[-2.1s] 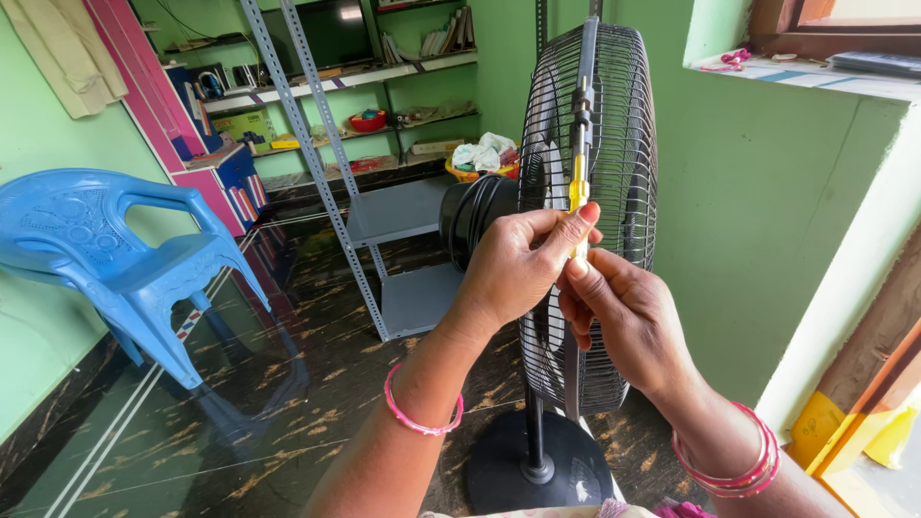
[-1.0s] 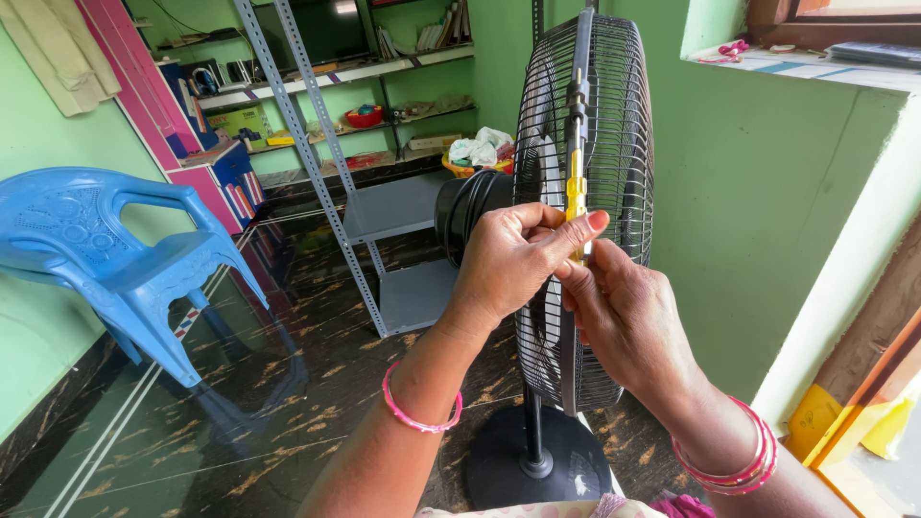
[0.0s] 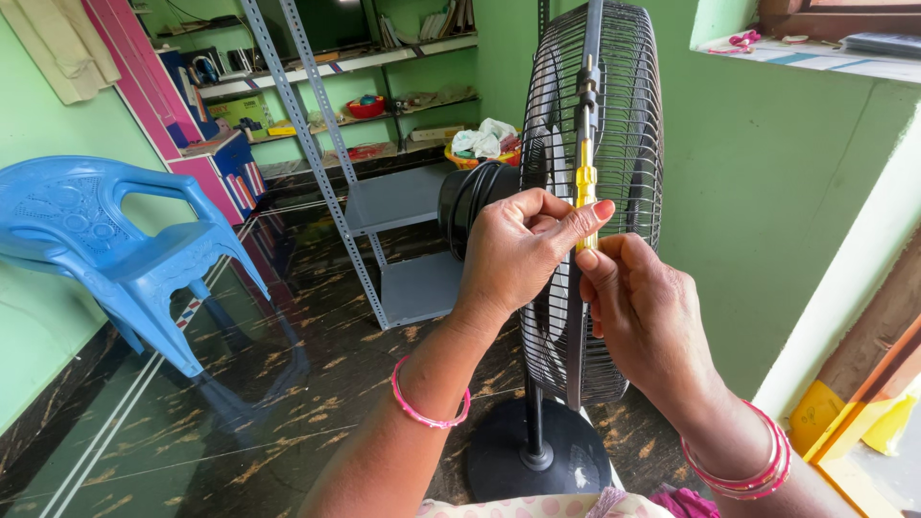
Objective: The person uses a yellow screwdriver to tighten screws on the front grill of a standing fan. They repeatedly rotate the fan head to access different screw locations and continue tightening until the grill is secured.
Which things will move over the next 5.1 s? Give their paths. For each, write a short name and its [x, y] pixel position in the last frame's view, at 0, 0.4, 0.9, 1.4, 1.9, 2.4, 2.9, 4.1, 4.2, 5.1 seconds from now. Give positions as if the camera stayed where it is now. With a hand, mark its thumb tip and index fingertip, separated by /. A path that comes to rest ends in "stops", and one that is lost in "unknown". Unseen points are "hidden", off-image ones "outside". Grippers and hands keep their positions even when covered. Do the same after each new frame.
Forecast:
yellow screwdriver: [586, 181] [586, 183] [584, 180] [586, 180] [589, 178] [599, 172] [607, 202] [649, 347] [640, 350] [603, 386]
black standing fan: [586, 209] [586, 209] [586, 209] [586, 209] [586, 209] [586, 209] [586, 209] [617, 211] [619, 211] [641, 211]
left hand: [597, 208]/[583, 227] [606, 215]/[573, 230] [584, 202]/[598, 229] [593, 213]/[604, 211] [604, 208]/[611, 241] [622, 219]/[632, 255] [573, 188]/[569, 171] [551, 99]/[565, 54] [544, 92]/[559, 49] [542, 299]/[478, 214]
right hand: [585, 253]/[591, 275] [594, 254]/[575, 274] [601, 247]/[573, 269] [581, 251]/[576, 272] [610, 242]/[580, 270] [647, 232]/[610, 253] [634, 259]/[602, 286] [648, 398]/[635, 397] [640, 402]/[627, 404] [600, 428]/[594, 426]

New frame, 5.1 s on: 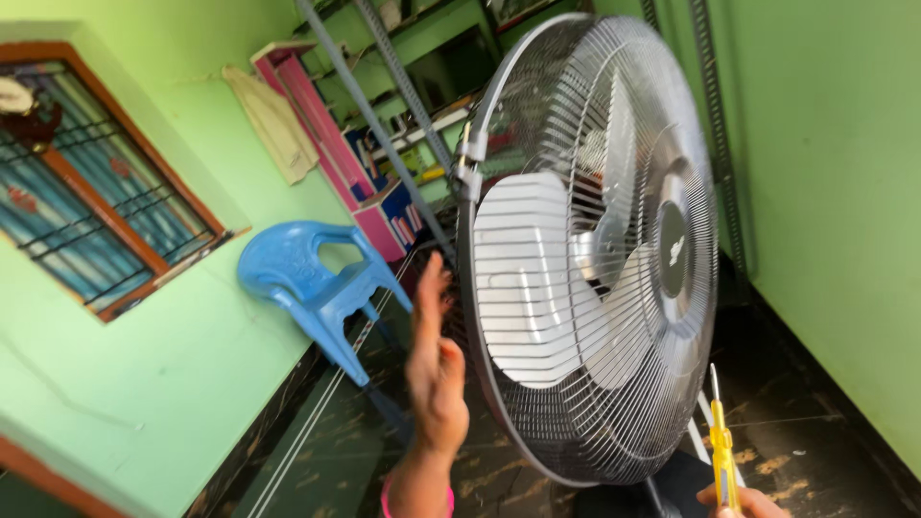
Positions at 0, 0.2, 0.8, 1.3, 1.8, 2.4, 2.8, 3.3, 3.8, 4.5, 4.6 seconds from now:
yellow screwdriver: [721, 439] [723, 442] [701, 452] [734, 429] [772, 418] [788, 399] [767, 410] [731, 423] [820, 428] [542, 244] [528, 251]
black standing fan: [583, 252] [579, 254] [590, 261] [590, 251] [589, 245] [566, 240] [579, 245] [592, 249] [573, 260] stops
left hand: [450, 342]/[427, 267] [525, 425]/[447, 334] [543, 434]/[454, 359] [587, 468]/[482, 383] [565, 465]/[485, 385] [590, 482]/[537, 416] [604, 480]/[547, 420] [590, 496]/[534, 405] [486, 418]/[468, 362] [569, 459]/[504, 360] [564, 461]/[498, 362]
right hand: [712, 491]/[710, 487] [727, 506]/[728, 492] outside/[709, 502] [742, 504]/[738, 474] [774, 483]/[768, 459] [786, 460]/[778, 444] [772, 475]/[763, 456] [772, 493]/[771, 463] [854, 465]/[875, 444] [567, 294]/[559, 285] [554, 297]/[540, 289]

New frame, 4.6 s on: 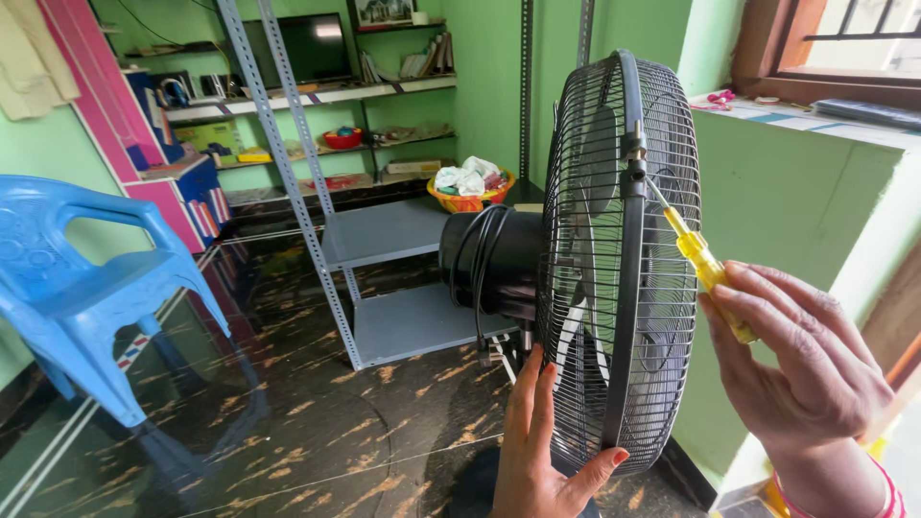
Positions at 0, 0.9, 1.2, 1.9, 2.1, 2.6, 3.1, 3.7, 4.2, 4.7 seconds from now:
yellow screwdriver: [692, 246] [671, 252] [670, 252] [671, 242] [654, 242] [642, 241] [643, 240] [653, 241] [641, 245] [628, 242]
left hand: [622, 457]/[546, 363] [625, 462]/[547, 366] [623, 461]/[548, 366] [619, 422]/[576, 345] [636, 389]/[619, 323] [620, 345]/[627, 285] [659, 340]/[633, 278] [660, 338]/[644, 275] [628, 328]/[622, 273] [636, 328]/[623, 310]
right hand: [710, 293]/[734, 284] [681, 302]/[693, 294] [680, 305]/[692, 296] [673, 280]/[694, 244] [653, 286]/[682, 258] [651, 269]/[643, 265] [660, 258]/[638, 266] [662, 263]/[653, 262] [644, 264]/[641, 278] [640, 263]/[620, 273]

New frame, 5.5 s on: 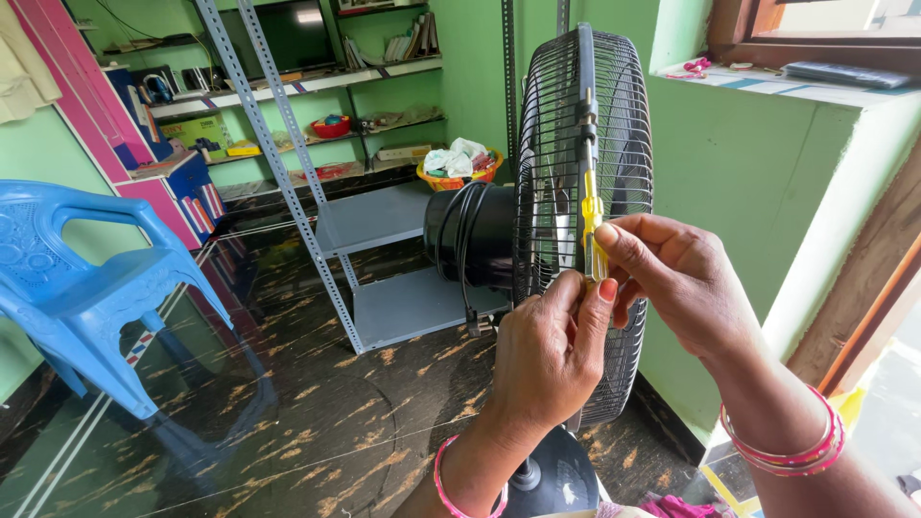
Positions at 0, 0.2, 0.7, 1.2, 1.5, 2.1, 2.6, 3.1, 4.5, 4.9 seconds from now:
left hand: [612, 284]/[595, 315] [611, 288]/[594, 317] [612, 291]/[590, 316] [602, 282]/[588, 307] [597, 278]/[594, 294] [594, 276]/[591, 317] [601, 273]/[595, 302] [609, 277]/[588, 299] [609, 288]/[590, 316] [611, 290]/[590, 317]
right hand: [612, 231]/[589, 242] [612, 233]/[588, 243] [611, 232]/[585, 241] [598, 234]/[587, 247] [592, 232]/[582, 254] [598, 227]/[589, 264] [593, 240]/[581, 253] [590, 243]/[594, 261] [607, 244]/[586, 280] [608, 247]/[582, 271]

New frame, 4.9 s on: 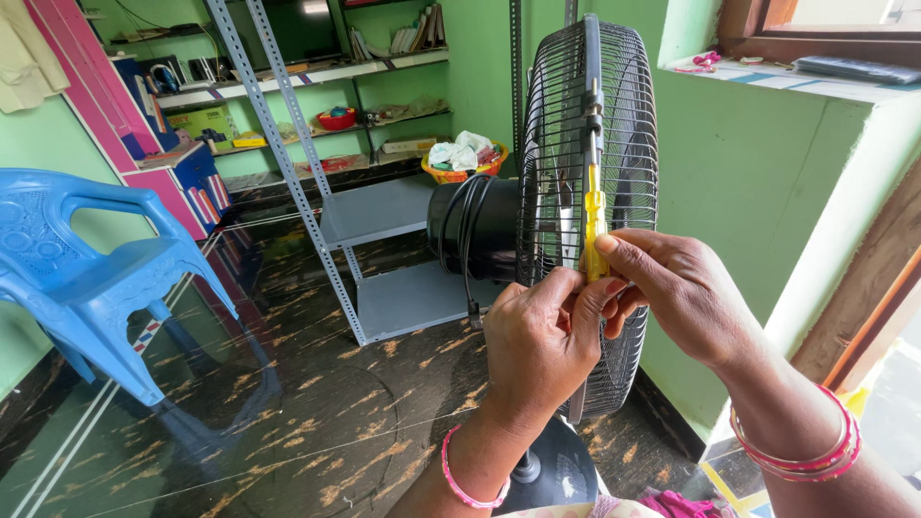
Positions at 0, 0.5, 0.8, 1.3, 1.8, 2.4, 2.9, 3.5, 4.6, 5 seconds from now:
yellow screwdriver: [594, 203] [596, 202] [594, 203] [595, 200] [593, 201] [593, 202] [593, 202] [591, 197] [580, 201] [570, 203]
left hand: [615, 282]/[593, 308] [617, 281]/[598, 306] [614, 281]/[602, 303] [612, 276]/[601, 298] [612, 280]/[601, 299] [615, 281]/[603, 301] [612, 281]/[600, 300] [604, 272]/[589, 293] [580, 281]/[556, 299] [572, 283]/[545, 290]
right hand: [612, 239]/[585, 263] [614, 239]/[588, 264] [612, 239]/[587, 265] [613, 235]/[585, 258] [610, 239]/[583, 260] [612, 240]/[586, 263] [611, 240]/[584, 260] [602, 239]/[585, 265] [586, 238]/[570, 273] [561, 247]/[561, 263]

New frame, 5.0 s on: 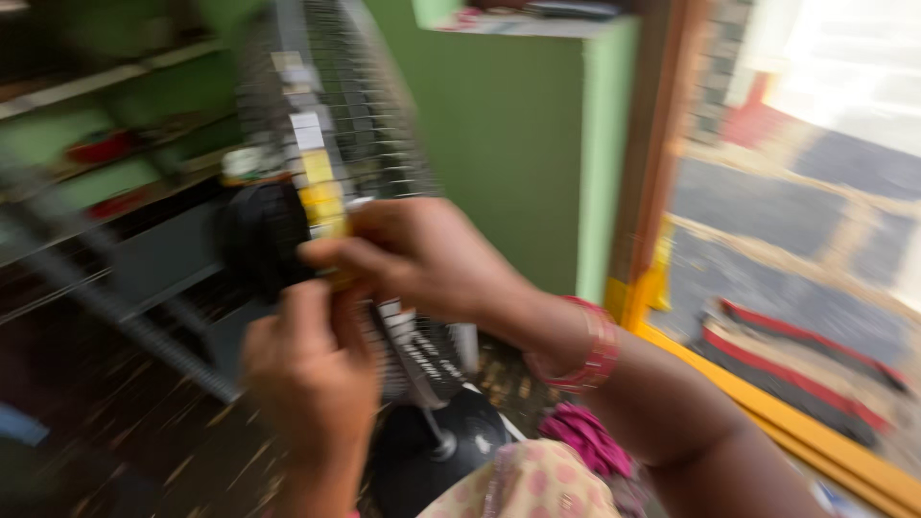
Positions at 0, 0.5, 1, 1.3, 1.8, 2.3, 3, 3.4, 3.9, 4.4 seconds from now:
left hand: [358, 283]/[331, 300] [338, 272]/[354, 298] [355, 280]/[362, 293] [359, 274]/[364, 307] [361, 277]/[356, 299] [364, 285]/[349, 297] [358, 277]/[362, 294] [360, 265]/[372, 278] [367, 262]/[344, 284] [353, 268]/[298, 256]
right hand: [322, 252]/[343, 264] [342, 218]/[356, 262] [346, 230]/[365, 261] [354, 220]/[362, 257] [342, 233]/[364, 253] [351, 212]/[349, 245] [343, 236]/[361, 251] [347, 224]/[372, 252] [359, 201]/[348, 232] [371, 196]/[342, 223]

